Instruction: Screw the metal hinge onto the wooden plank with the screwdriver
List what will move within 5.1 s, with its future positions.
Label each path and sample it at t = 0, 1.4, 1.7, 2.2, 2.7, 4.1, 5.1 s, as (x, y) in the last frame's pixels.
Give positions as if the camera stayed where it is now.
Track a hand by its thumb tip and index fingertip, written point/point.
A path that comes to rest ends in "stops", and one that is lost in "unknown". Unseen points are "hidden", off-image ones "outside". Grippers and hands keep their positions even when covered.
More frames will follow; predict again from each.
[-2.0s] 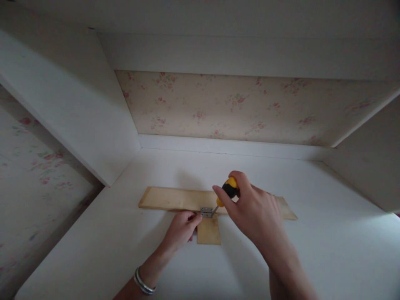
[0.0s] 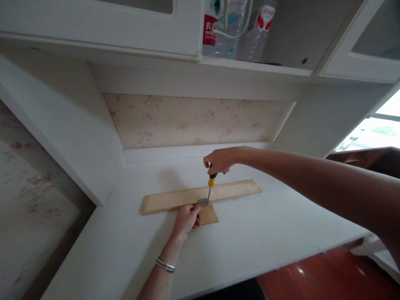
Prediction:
right hand: (210, 175)/(209, 169) (202, 167)/(212, 168) (210, 171)/(209, 166) (205, 170)/(215, 169) (204, 167)/(215, 168) (209, 166)/(215, 165) (210, 167)/(206, 163)

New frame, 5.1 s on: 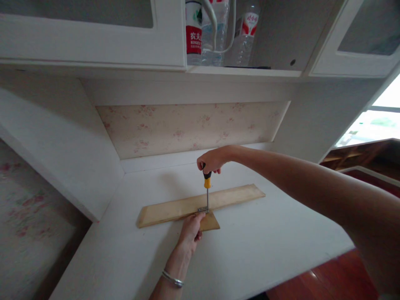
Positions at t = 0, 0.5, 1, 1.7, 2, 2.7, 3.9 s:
right hand: (205, 175)/(202, 171) (196, 171)/(201, 169) (197, 173)/(208, 172) (195, 173)/(207, 171) (197, 173)/(207, 171) (196, 173)/(208, 172) (201, 175)/(203, 171)

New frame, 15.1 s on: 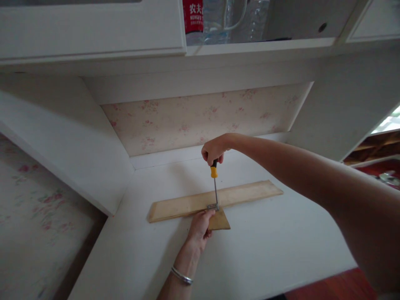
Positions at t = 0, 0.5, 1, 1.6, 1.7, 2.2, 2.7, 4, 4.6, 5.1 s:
yellow and black screwdriver: (214, 172) (218, 173) (219, 163) (236, 189) (237, 200) (238, 216) (252, 223) (271, 231) (262, 209) (223, 184)
small metal screw: (217, 206) (220, 206) (205, 193) (193, 194) (193, 200) (191, 203) hidden (145, 183) stops
right hand: (211, 168)/(208, 163) (225, 162)/(218, 159) (231, 157)/(226, 151) (252, 195)/(262, 188) (254, 207)/(266, 201) (254, 227)/(266, 225) (270, 236)/(280, 234) (297, 243)/(294, 231) (280, 195)/(273, 187) (233, 169)/(228, 165)

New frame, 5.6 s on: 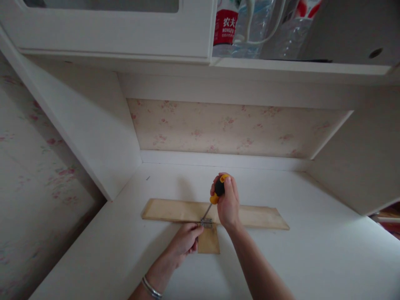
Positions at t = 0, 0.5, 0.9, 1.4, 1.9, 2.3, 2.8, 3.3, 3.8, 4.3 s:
yellow and black screwdriver: (215, 197) (210, 198) (214, 196) (209, 198) (203, 199) (203, 202) (200, 201) (200, 203) (200, 202) (200, 199)
right hand: (228, 179)/(220, 176) (221, 180)/(214, 178) (227, 179)/(220, 177) (210, 181)/(210, 183) (199, 186)/(207, 188) (196, 190)/(212, 192) (196, 191)/(209, 188) (200, 196)/(210, 190) (202, 200)/(204, 187) (194, 192)/(208, 189)

